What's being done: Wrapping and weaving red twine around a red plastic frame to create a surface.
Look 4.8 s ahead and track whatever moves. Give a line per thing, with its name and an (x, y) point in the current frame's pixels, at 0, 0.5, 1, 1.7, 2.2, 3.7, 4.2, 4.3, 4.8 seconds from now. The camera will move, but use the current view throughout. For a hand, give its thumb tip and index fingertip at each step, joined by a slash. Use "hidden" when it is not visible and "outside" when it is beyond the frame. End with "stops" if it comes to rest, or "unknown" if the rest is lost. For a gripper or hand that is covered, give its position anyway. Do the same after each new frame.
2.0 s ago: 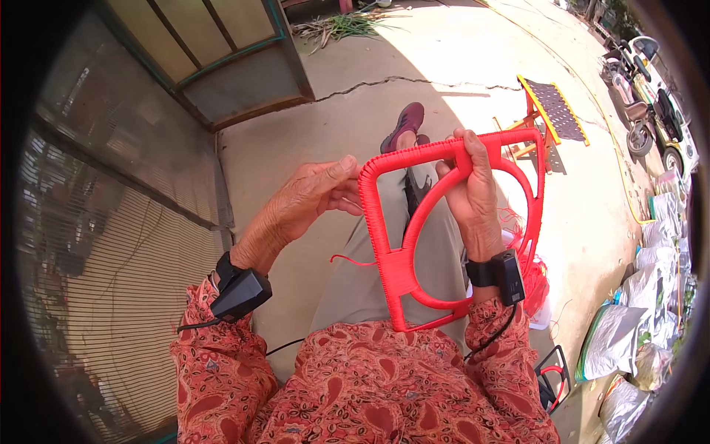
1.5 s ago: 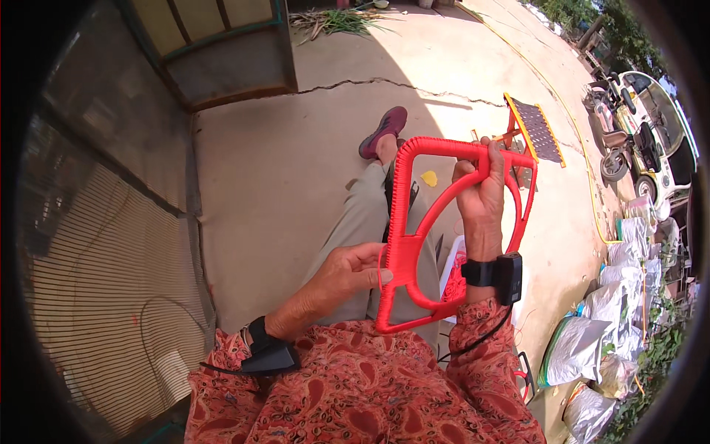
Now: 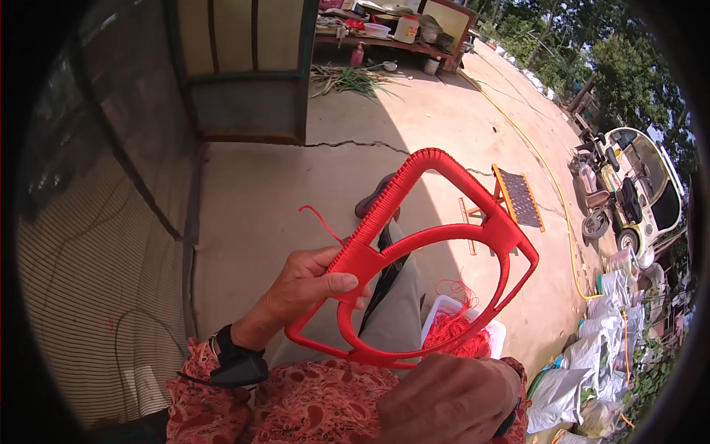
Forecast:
red twine-wrapped plastic frame: (419, 270) (389, 255) (382, 210) (403, 283) (409, 289) (382, 266) (360, 273) (359, 276) (361, 281)
left hand: (357, 279)/(369, 265) (329, 266)/(341, 254) (295, 264)/(301, 232) (380, 336)/(396, 307) (398, 359)/(410, 310) (412, 332)/(414, 321) (398, 319)/(396, 307) (397, 321)/(395, 309) (397, 326)/(396, 313)
right hand: outside (447, 439)/outside (441, 262)/(425, 196) (464, 307)/(466, 305) (465, 320)/(468, 317) (493, 303)/(484, 295) outside outside (482, 419)/outside

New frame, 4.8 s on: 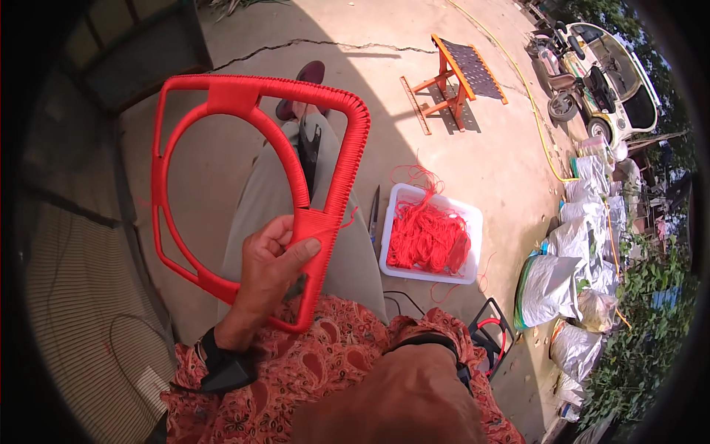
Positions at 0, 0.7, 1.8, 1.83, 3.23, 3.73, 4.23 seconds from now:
left hand: (316, 241)/(315, 222) (318, 238)/(315, 220) (325, 245)/(325, 228) (324, 244)/(326, 228) (306, 208)/(326, 206) (312, 216)/(321, 210) (308, 219)/(319, 211)
right hand: (430, 435)/outside outside (342, 200)/(344, 207) (343, 200)/(345, 207) (344, 214)/(348, 215) (338, 214)/(342, 215) (335, 216)/(337, 216)

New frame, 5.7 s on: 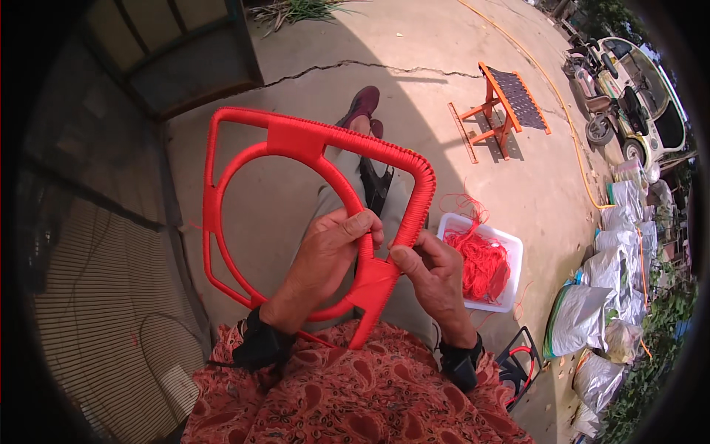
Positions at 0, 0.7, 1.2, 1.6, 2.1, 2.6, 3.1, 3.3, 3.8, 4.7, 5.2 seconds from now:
red twine-wrapped plastic frame: (311, 220) (306, 222) (304, 224) (302, 218) (297, 222) (294, 218) (283, 221) (282, 222) (280, 223) (270, 223) (271, 231)
left hand: (363, 214)/(375, 225) (352, 204)/(367, 217) (360, 216)/(373, 226) (332, 185)/(361, 188) (338, 193)/(356, 204) (361, 212)/(364, 201) (313, 181)/(338, 188) (321, 189)/(339, 191) (306, 181)/(330, 177) (289, 180)/(318, 167) (285, 139)/(310, 127)
right hand: (396, 250)/(394, 249) (391, 253)/(391, 251) (395, 256)/(393, 253) (393, 254)/(392, 249) (389, 255)/(387, 252) (396, 254)/(393, 249) (384, 256)/(385, 250) (384, 259)/(385, 250) (386, 265)/(387, 253) (388, 257)/(385, 249) (384, 234)/(373, 235)

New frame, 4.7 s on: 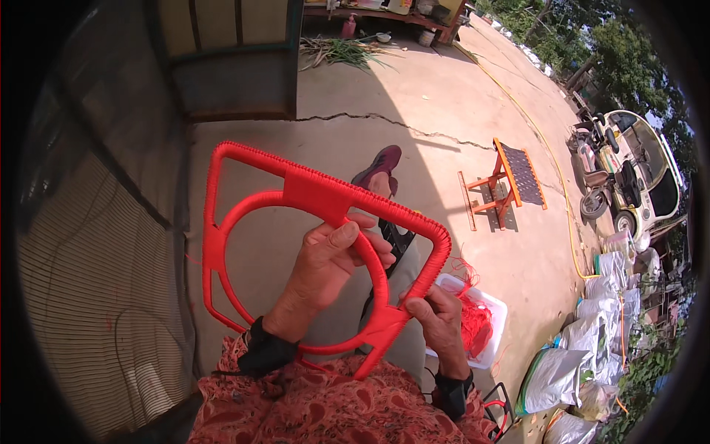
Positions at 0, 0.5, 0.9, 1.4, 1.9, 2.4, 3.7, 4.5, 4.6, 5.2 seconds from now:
red twine-wrapped plastic frame: (316, 255) (313, 262) (310, 263) (318, 263) (319, 266) (308, 272) (320, 271) (325, 268) stops
left hand: (350, 224)/(372, 218) (346, 188)/(365, 182) (336, 183)/(352, 178) (355, 189)/(368, 185) (362, 197)/(375, 194) (345, 196)/(359, 194) (343, 192)/(360, 189) (343, 193)/(362, 188) (345, 193)/(364, 190) (357, 195)/(375, 192)
right hand: (409, 301)/(404, 295) (406, 282)/(393, 282) (421, 272)/(398, 275) (401, 284)/(389, 286) (396, 298)/(386, 301) (394, 288)/(380, 289) (425, 275)/(391, 272) (422, 267)/(395, 264) (424, 262)/(397, 258) (435, 254)/(405, 250)

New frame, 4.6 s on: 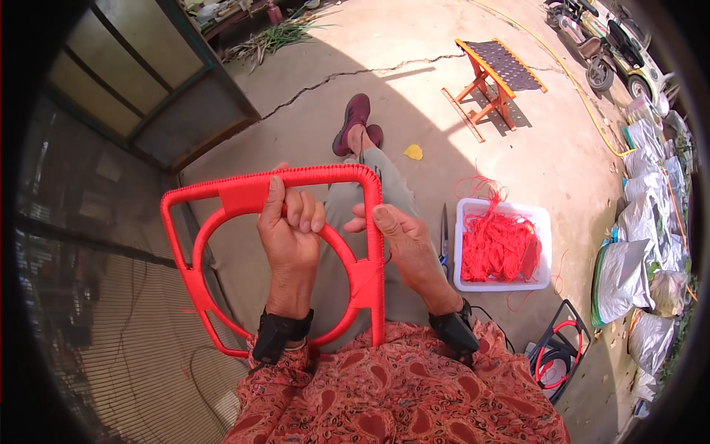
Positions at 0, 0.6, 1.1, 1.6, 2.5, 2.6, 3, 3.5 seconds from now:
red twine-wrapped plastic frame: (280, 258) (279, 254) (278, 255) (275, 258) (261, 257) (258, 261) (249, 274) (221, 272)
right hand: (383, 207)/(360, 214) (391, 195)/(365, 201) (400, 196)/(370, 202) (387, 196)/(368, 209) (402, 209)/(382, 215) (402, 211)/(381, 216) (381, 229)/(363, 228) (312, 282)/(301, 256)

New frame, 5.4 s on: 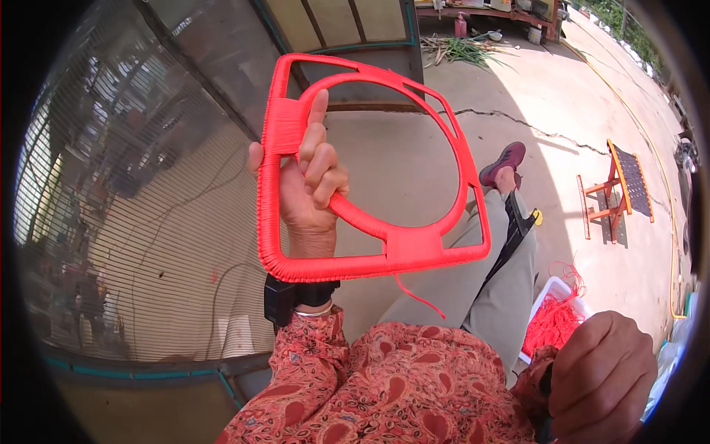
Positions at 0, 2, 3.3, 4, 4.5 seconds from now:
red twine-wrapped plastic frame: (372, 169) (472, 193) (492, 217) (499, 220) (493, 220)
left hand: (249, 145)/(328, 95) (428, 142)/(495, 145) (456, 165)/(515, 171) (459, 166)/(524, 175) (442, 167)/(503, 169)
right hand: (576, 421)/(562, 420) (468, 285)/(470, 278) (474, 313)/(480, 289) (467, 314)/(476, 293) (469, 306)/(469, 285)

